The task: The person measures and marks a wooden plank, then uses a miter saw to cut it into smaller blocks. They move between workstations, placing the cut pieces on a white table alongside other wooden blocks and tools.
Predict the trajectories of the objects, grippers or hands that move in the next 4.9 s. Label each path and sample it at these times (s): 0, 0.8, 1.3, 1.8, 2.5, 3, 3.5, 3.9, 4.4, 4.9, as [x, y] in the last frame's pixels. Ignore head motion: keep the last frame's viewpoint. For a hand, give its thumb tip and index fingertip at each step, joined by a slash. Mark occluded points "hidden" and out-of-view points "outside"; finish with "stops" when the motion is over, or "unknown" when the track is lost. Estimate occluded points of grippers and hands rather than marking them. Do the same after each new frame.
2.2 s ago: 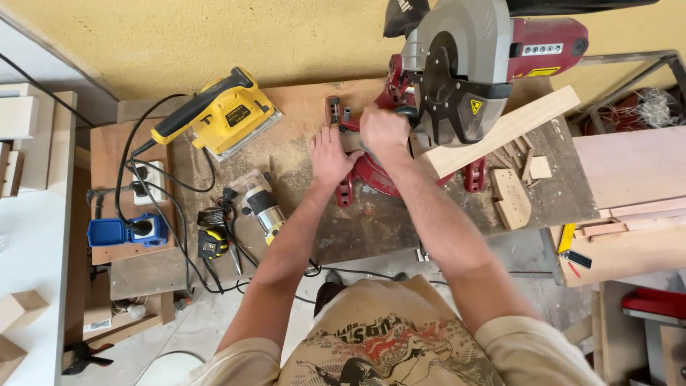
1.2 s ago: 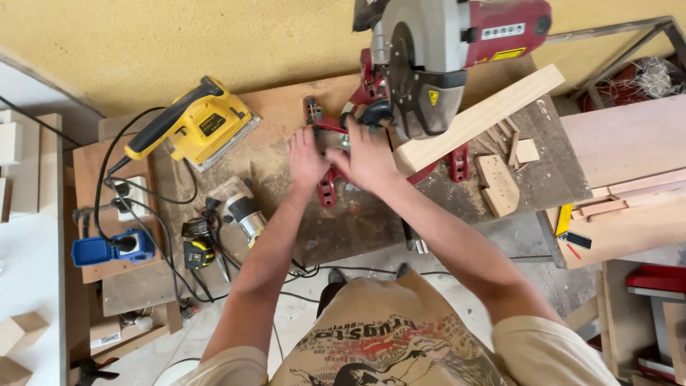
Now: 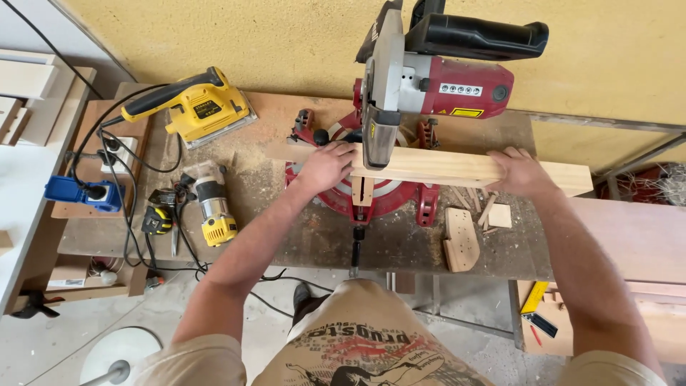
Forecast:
long pine plank: [469, 170] [463, 169] [461, 169] [457, 168] [456, 170] [454, 173] [447, 172] [447, 169] [490, 172] [493, 172]
red and silver miter saw: [397, 96] [397, 96] [397, 96] [395, 100] [385, 130] [388, 134] [387, 137] [388, 145] [384, 153] [388, 158]
right hand: [486, 192]/[488, 155] [480, 191]/[479, 155] [473, 190]/[476, 150] [441, 62]/[465, 49] [421, 138]/[445, 130] [423, 151]/[441, 142] [419, 168]/[435, 150] [415, 187]/[429, 161] [403, 200]/[415, 187] [406, 209]/[414, 190]

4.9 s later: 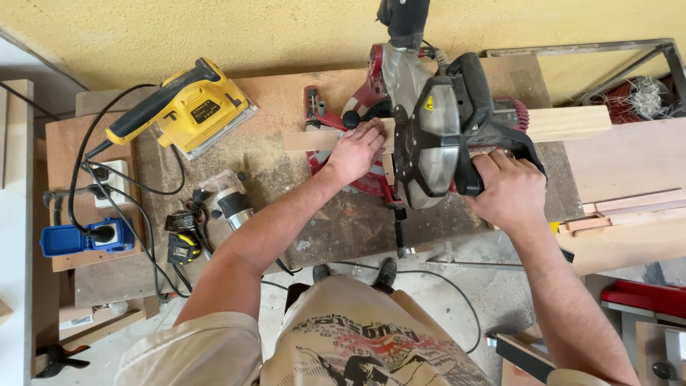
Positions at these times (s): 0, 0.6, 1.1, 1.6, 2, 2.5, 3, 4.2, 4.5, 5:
long pine plank: [536, 124] [535, 124] [528, 126] [498, 131] [498, 131] [498, 131] [498, 131] [498, 131] [498, 131] hidden
red and silver miter saw: [427, 129] [426, 131] [424, 133] [435, 106] [439, 73] [449, 70] stops
pine block: hidden hidden hidden hidden hidden [384, 138] [423, 227] [361, 302] [386, 334] outside
left hand: [387, 148]/[382, 139] [386, 148]/[383, 139] [387, 147]/[383, 137] [384, 147]/[387, 132] [383, 148]/[386, 129] [380, 157]/[378, 136] [423, 244]/[416, 219] [331, 315]/[349, 283] [378, 345]/[357, 310] outside
right hand: [468, 182]/[477, 162] [464, 187]/[473, 165] [459, 190]/[465, 173] [504, 123]/[501, 111] [527, 27]/outside [514, 171]/[522, 151] [436, 235]/[427, 203] [374, 315]/[368, 287] [399, 354]/[384, 333] outside

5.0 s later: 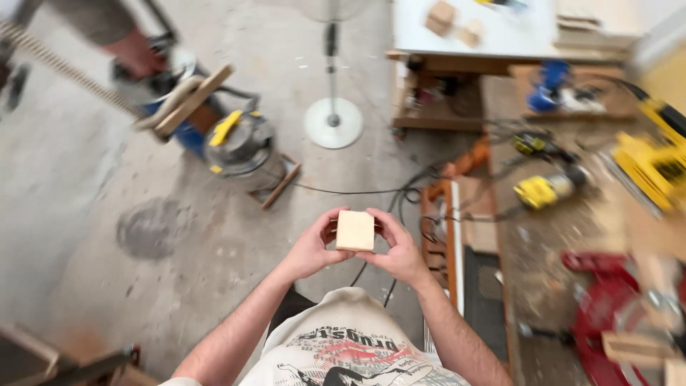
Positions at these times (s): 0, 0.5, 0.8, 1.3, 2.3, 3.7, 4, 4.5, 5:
pine block: [355, 231] [102, 231] outside outside outside outside outside outside outside
left hand: [355, 260]/[347, 211] [111, 249]/[62, 220] [5, 227]/outside outside outside outside outside outside outside
right hand: [357, 258]/[371, 209] [122, 249]/[106, 212] [4, 218]/outside outside outside outside outside outside outside

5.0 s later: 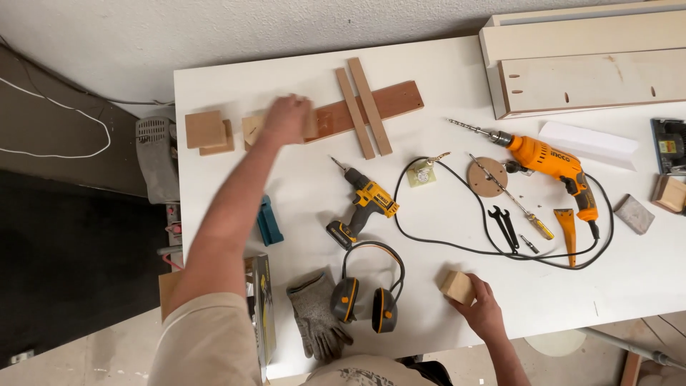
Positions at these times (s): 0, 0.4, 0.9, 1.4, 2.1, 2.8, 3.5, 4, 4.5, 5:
pine block: [458, 287] [455, 285] [464, 276] [463, 279] [464, 278] [465, 275] [467, 277] [467, 276] [495, 304] outside
pine block with rounded corners: [253, 130] [253, 130] [413, 235] [445, 273] [442, 271] [254, 123] [256, 125] hidden hidden hidden
brown MDF square: [303, 121] [314, 126] [314, 126] [314, 126] [314, 126] [314, 126] [321, 123] [253, 121] [288, 149] hidden
left hand: [300, 133]/[307, 105] [288, 150]/[287, 96] [404, 242]/[415, 233] [444, 290]/[455, 263] [449, 287]/[457, 263] [264, 140]/[254, 114] [318, 145]/[316, 107] [252, 147]/[248, 105] [448, 261]/[448, 236] outside
right hand: [450, 301]/[467, 275] [448, 299]/[464, 274] [461, 295]/[473, 267] [459, 297]/[466, 266] [453, 286]/[472, 269] [455, 291]/[474, 266] [454, 292]/[476, 268] [455, 292]/[475, 268] [478, 314]/[513, 293] outside

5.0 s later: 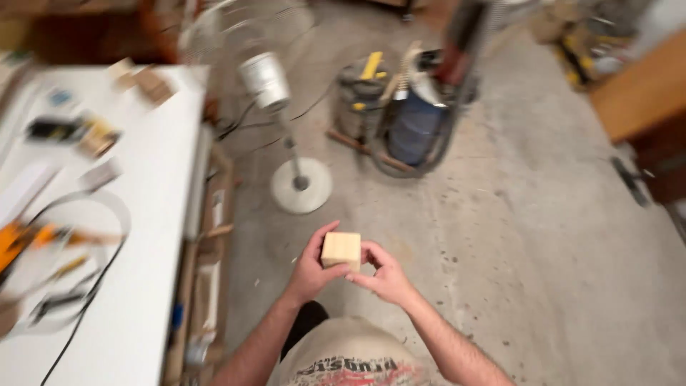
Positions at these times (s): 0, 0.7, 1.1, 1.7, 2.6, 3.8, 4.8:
pine block: [341, 251] [611, 104] outside outside outside outside hidden
left hand: [348, 271]/[332, 224] [611, 86]/[616, 91] outside outside outside outside outside
right hand: [347, 276]/[354, 246] [601, 100]/[619, 96] outside outside outside outside outside

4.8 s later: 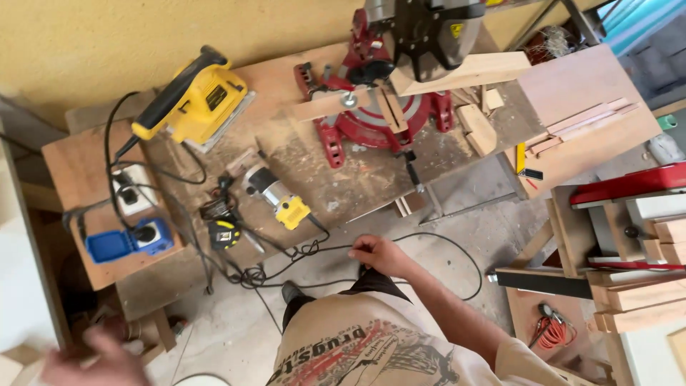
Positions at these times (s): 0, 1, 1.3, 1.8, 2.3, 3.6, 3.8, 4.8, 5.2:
long pine plank: [466, 71] [470, 64] [488, 68] [469, 62] [476, 51] [469, 55] [479, 53] [477, 53] [471, 57]
red and silver miter saw: [413, 54] [413, 54] [413, 54] [413, 54] [413, 54] [413, 54] [413, 54] [435, 22] [433, 33]
left hand: [81, 333]/[38, 354] [442, 140]/[441, 135] [397, 152]/[389, 159] [387, 85]/[383, 85] [375, 99]/[371, 70] [368, 92]/[375, 96] [373, 89]/[379, 90] stops
right hand: [352, 255]/[354, 253] [479, 82]/[470, 53] [493, 86]/[483, 57] [475, 80]/[463, 53] [471, 77]/[457, 49] [513, 22]/[514, 26] outside outside [490, 26]/[500, 14]

